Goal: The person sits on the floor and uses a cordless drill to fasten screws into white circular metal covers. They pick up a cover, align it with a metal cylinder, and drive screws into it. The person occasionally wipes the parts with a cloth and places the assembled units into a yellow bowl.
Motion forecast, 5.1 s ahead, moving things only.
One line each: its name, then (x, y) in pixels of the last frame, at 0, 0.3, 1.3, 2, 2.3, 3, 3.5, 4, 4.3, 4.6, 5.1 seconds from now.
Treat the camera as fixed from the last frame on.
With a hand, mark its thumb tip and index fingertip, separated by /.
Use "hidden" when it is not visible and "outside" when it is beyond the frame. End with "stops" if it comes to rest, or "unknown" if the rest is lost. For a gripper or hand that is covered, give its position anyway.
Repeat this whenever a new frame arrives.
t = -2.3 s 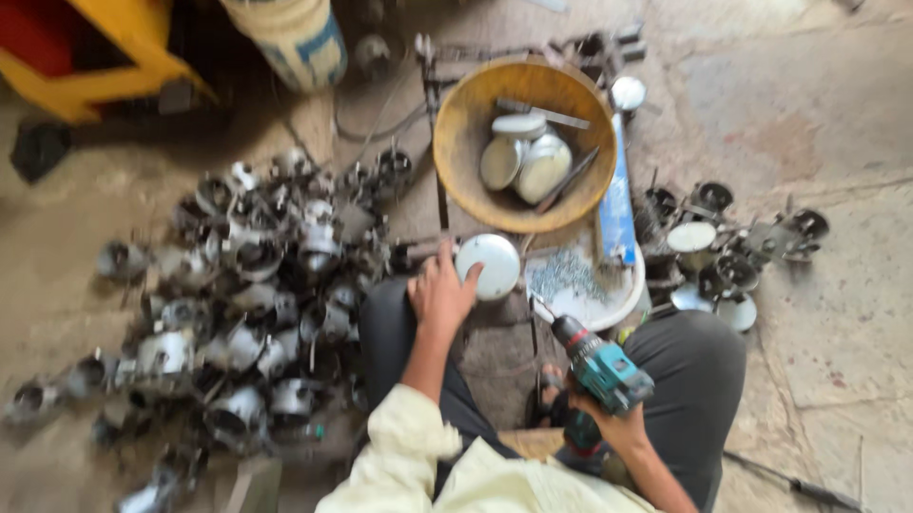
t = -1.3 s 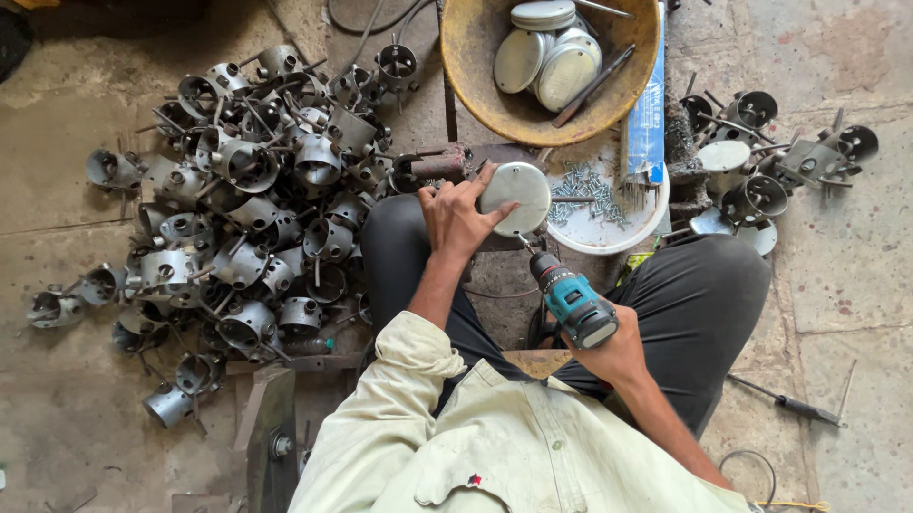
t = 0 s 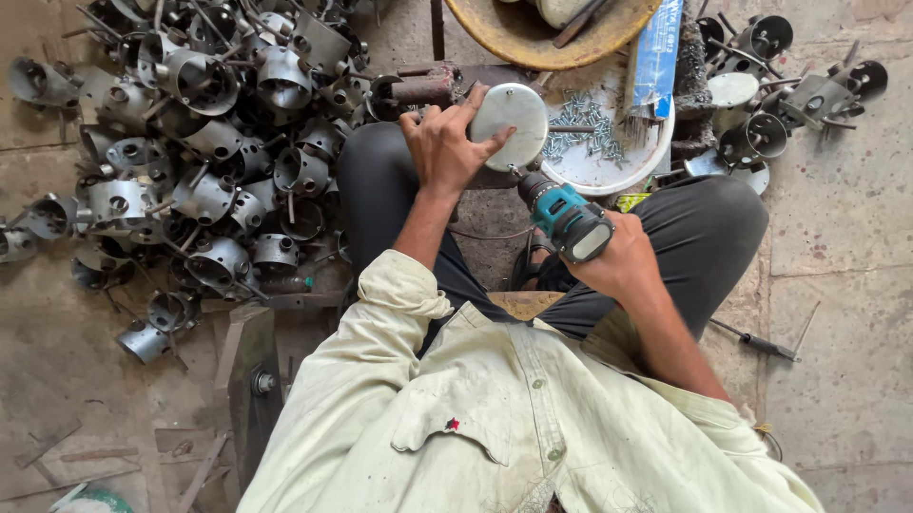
teal cordless drill: (566, 219) (568, 126) (536, 119) (541, 119) (539, 116) (534, 118) (534, 124) (591, 33) (579, 65) stops
left hand: (516, 129)/(483, 89) (506, 112)/(472, 86) (501, 116)/(476, 84) (507, 124)/(483, 92) (505, 119)/(481, 88) (505, 118)/(483, 90) (506, 116)/(483, 87) (513, 123)/(488, 91) stops
right hand: (551, 245)/(575, 234) (580, 161)/(585, 127) (579, 150)/(573, 115) (575, 147)/(563, 115) (577, 145)/(564, 115) (575, 148)/(562, 121) (579, 151)/(563, 119) (603, 99)/(589, 52) (585, 109)/(580, 82) (585, 108)/(583, 89) (591, 103)/(585, 87)

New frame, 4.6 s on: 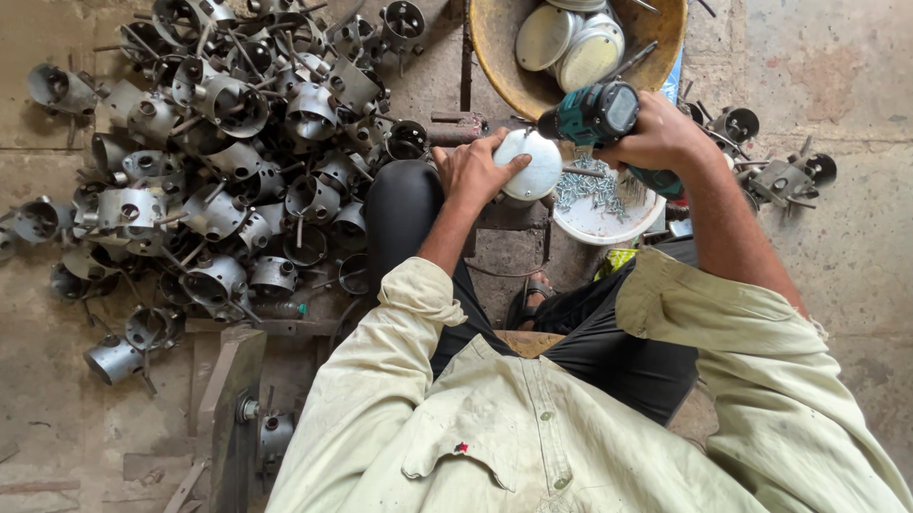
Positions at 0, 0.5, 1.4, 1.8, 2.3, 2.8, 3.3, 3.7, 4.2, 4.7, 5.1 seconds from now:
teal cordless drill: (599, 115) (601, 111) (557, 94) (546, 86) (546, 88) (552, 87) (614, 125) (604, 188) stops
left hand: (531, 161)/(507, 135) (533, 161)/(505, 132) (531, 160)/(504, 130) (527, 161)/(504, 134) (530, 159)/(504, 130) (533, 159)/(502, 130) (522, 163)/(501, 133) (520, 197)/(497, 120) stops
right hand: (601, 153)/(599, 136) (606, 149)/(600, 135) (600, 126)/(596, 99) (593, 123)/(591, 98) (589, 128)/(590, 102) (595, 126)/(598, 102) (625, 172)/(627, 137) (609, 231)/(607, 194) stops

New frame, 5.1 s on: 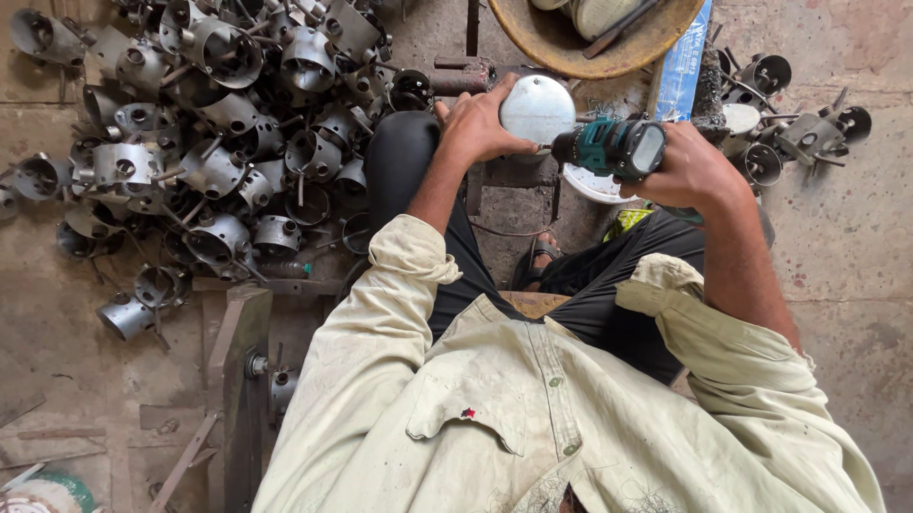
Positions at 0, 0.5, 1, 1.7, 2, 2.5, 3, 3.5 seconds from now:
teal cordless drill: (619, 148) (601, 132) (578, 126) (565, 122) (561, 121) (685, 264) (604, 349) (610, 350)
metal cylinder with white round cover: (538, 113) (535, 109) (533, 105) (526, 108) (521, 105) (535, 109) (564, 105) (836, 99)
left hand: (528, 156)/(510, 76) (530, 155)/(507, 69) (526, 150)/(509, 65) (518, 151)/(504, 70) (516, 148)/(500, 69) (523, 150)/(509, 68) (561, 153)/(572, 50) (818, 105)/outside
right hand: (625, 191)/(623, 156) (625, 173)/(624, 145) (613, 144)/(624, 118) (604, 146)/(597, 97) (601, 144)/(594, 104) (691, 306)/(679, 242) (621, 374)/(619, 310) (628, 372)/(623, 309)

